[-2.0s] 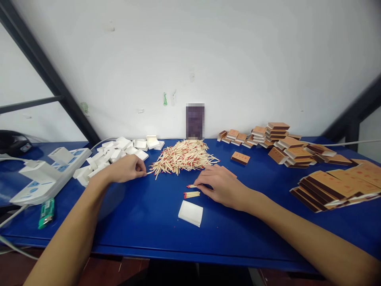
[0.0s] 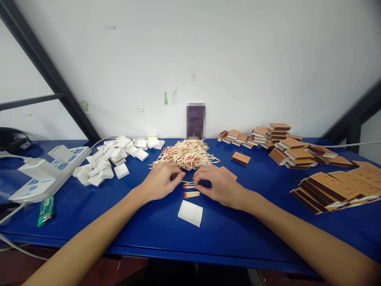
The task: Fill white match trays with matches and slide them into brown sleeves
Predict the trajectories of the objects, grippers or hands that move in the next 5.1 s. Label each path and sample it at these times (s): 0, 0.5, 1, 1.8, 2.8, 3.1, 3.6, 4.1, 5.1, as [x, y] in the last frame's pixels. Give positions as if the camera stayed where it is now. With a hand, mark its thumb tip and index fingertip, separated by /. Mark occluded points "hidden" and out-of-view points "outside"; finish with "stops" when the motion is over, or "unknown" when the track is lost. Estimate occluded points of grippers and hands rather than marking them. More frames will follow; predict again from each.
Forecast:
small bunch of red-tipped matches: [192, 194] [192, 194] [192, 194] [192, 194] [192, 194] [192, 191] [192, 189] [191, 187] [190, 186]
left hand: [185, 174]/[179, 182] [174, 182]/[177, 185] [174, 184]/[179, 185] [176, 185]/[187, 184] [182, 186]/[187, 187] [180, 187]/[185, 187] [190, 195]/[188, 187] [188, 190]/[187, 187] [186, 187]/[184, 188]
right hand: [196, 184]/[196, 189] [195, 186]/[192, 186] [196, 185]/[193, 188] [197, 184]/[195, 186] [195, 186]/[194, 190] [194, 196]/[190, 190] [195, 189]/[192, 191] stops

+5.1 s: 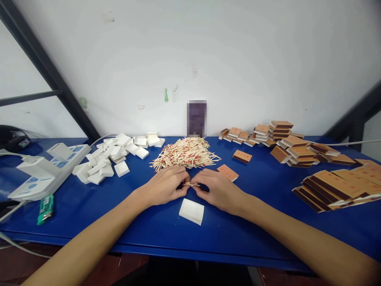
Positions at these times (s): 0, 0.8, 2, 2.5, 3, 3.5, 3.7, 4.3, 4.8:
white match tray: [192, 211] [192, 211] [191, 207] [191, 205] [192, 203] [192, 203] [192, 202] [193, 198] [193, 192]
small bunch of red-tipped matches: [191, 184] [191, 185] [191, 207] [191, 205] [192, 205] [192, 205] [192, 205] [192, 200] [192, 195]
left hand: [187, 185]/[185, 186] [187, 186]/[185, 187] [187, 216]/[185, 207] [186, 216]/[185, 204] [187, 214]/[189, 205] [186, 213]/[184, 204] [186, 213]/[184, 204] [189, 205]/[187, 197] [190, 200]/[185, 192]
right hand: [197, 186]/[194, 191] [197, 186]/[194, 190] [193, 208]/[195, 212] [200, 203]/[202, 209] [203, 202]/[205, 206] [202, 204]/[205, 211] [201, 202]/[204, 210] [203, 195]/[205, 201] [206, 195]/[203, 200]

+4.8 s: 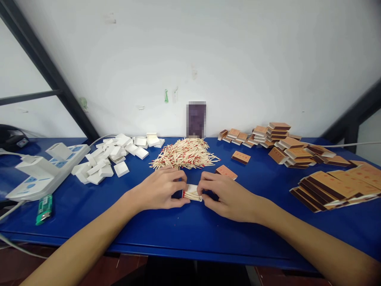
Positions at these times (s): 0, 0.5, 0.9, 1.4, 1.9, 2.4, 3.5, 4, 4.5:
white match tray: [192, 192] [191, 190] [194, 193] [196, 192] [199, 203] [198, 205] [197, 215] stops
small bunch of red-tipped matches: [192, 195] [191, 192] [194, 196] [196, 195] [196, 208] [193, 209] [197, 221] stops
small bunch of red-tipped matches: hidden hidden hidden hidden hidden [157, 165] [178, 177] [188, 185] [187, 182]
left hand: [190, 200]/[185, 193] [190, 199]/[187, 188] [191, 197]/[187, 183] [166, 160]/[168, 161] [157, 162]/[154, 164] [162, 171]/[156, 164] [174, 177]/[181, 179] [185, 182]/[190, 182] [178, 178]/[174, 183]
right hand: [205, 195]/[203, 200] [203, 193]/[196, 187] [202, 199]/[193, 189] [204, 195]/[197, 190] [201, 205]/[195, 196] [195, 208]/[189, 202] [196, 187]/[190, 186] [195, 185]/[192, 186] [202, 185]/[201, 189]

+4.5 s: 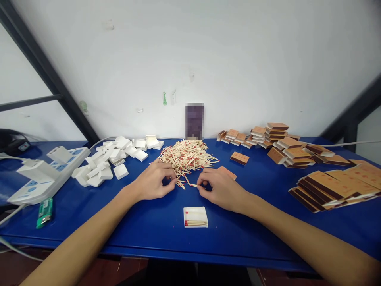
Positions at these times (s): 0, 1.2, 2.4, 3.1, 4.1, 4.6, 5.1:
small bunch of red-tipped matches: [186, 184] [187, 186] [195, 188] [196, 193] stops
left hand: [176, 180]/[173, 185] [174, 183]/[174, 186] [175, 180]/[176, 182] [189, 181]/[188, 181] [178, 188]/[178, 190] [188, 184]/[187, 185] [178, 185]/[184, 183]
right hand: [200, 187]/[200, 190] [208, 193]/[193, 189] [201, 189]/[199, 188] [189, 183]/[190, 184] [200, 188]/[190, 187] [194, 182]/[193, 185] [199, 181]/[191, 179]

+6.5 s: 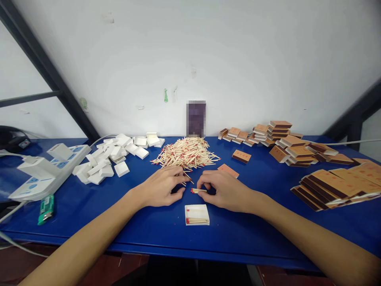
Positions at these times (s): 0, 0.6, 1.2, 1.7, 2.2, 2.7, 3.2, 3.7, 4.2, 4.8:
left hand: [183, 189]/[191, 183] [182, 189]/[188, 185] [170, 179]/[178, 178] [175, 182]/[178, 183] [182, 184]/[186, 182] [178, 182]/[180, 183] [175, 179]/[176, 180] [180, 182]/[181, 182] [180, 181]/[182, 182] [184, 183]/[186, 183]
right hand: [199, 192]/[202, 194] [198, 190]/[199, 193] [199, 191]/[199, 194] [198, 183]/[189, 181] [202, 181]/[192, 182] [200, 179]/[192, 180] [197, 177]/[196, 179] [192, 179]/[190, 185] [198, 178]/[195, 184] [191, 181]/[192, 184]

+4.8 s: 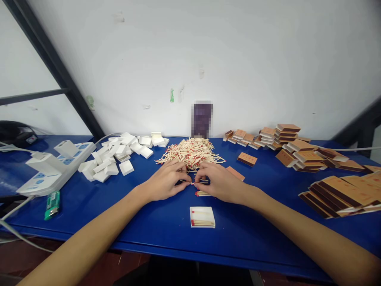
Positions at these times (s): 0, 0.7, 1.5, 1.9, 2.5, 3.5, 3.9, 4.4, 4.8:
left hand: [189, 184]/[191, 184] [187, 184]/[192, 184] [187, 183]/[193, 187] [185, 183]/[193, 187] [194, 175]/[200, 162] [193, 172]/[193, 172] [189, 175]/[190, 176] [189, 180]/[191, 182] [193, 187]/[198, 189]
right hand: [196, 182]/[197, 185] [210, 180]/[210, 184] [207, 179]/[208, 184] [210, 182]/[211, 189] [202, 181]/[200, 177] [207, 181]/[202, 183] [207, 184]/[201, 186] [209, 184]/[206, 187] [208, 188]/[204, 190]

